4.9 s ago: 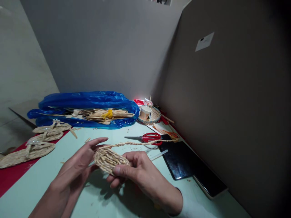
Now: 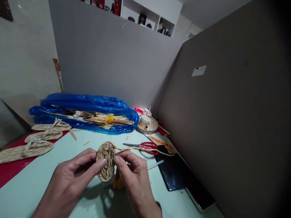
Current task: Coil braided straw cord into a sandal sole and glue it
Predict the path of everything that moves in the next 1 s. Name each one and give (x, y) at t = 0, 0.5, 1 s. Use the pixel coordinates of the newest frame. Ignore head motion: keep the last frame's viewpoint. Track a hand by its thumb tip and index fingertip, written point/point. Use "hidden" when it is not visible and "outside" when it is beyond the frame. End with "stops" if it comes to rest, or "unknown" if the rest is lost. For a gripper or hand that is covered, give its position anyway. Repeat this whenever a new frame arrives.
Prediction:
coiled straw sole with braided cord: (106, 161) (110, 158) (110, 154)
left hand: (109, 163)/(102, 165) (112, 160)/(107, 162) (118, 165)/(111, 169)
right hand: (114, 158)/(111, 169) (117, 154)/(116, 164) (115, 157)/(115, 159)

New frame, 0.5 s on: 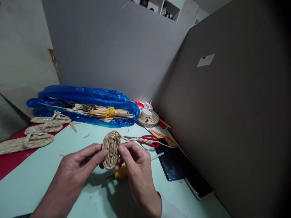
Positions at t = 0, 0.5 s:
left hand: (113, 151)/(108, 154) (119, 156)/(113, 160)

